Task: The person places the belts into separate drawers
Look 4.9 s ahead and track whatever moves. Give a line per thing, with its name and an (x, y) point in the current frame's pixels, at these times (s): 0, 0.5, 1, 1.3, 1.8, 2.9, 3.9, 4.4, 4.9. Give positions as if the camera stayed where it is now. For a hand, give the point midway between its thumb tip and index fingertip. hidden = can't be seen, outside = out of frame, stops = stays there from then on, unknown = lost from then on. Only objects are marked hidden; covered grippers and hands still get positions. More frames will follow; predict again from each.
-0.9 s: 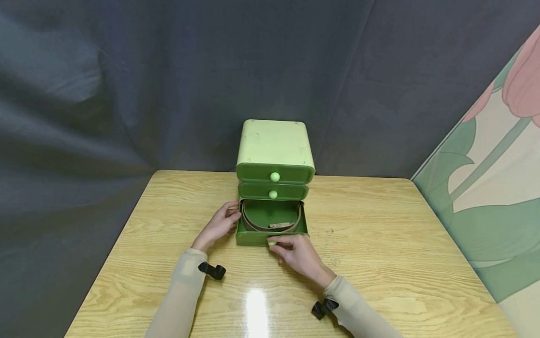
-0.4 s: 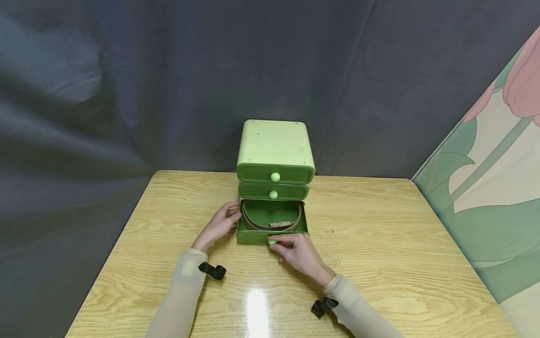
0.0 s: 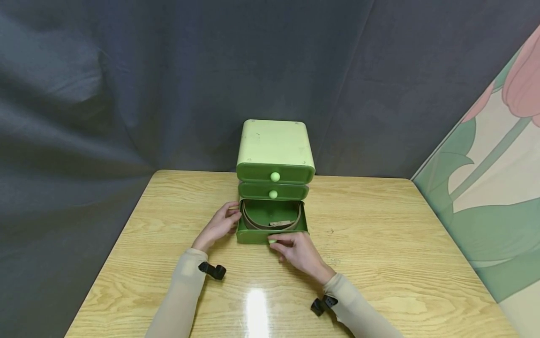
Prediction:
right hand: (275, 243) (275, 242) (275, 241) (276, 239) (275, 238) (275, 233) (275, 229) (276, 226) (275, 224)

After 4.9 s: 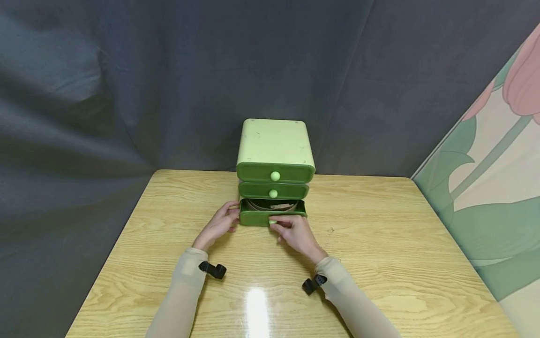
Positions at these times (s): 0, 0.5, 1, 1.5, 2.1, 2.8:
right hand: (275, 223) (274, 220) (274, 217) (274, 213) stops

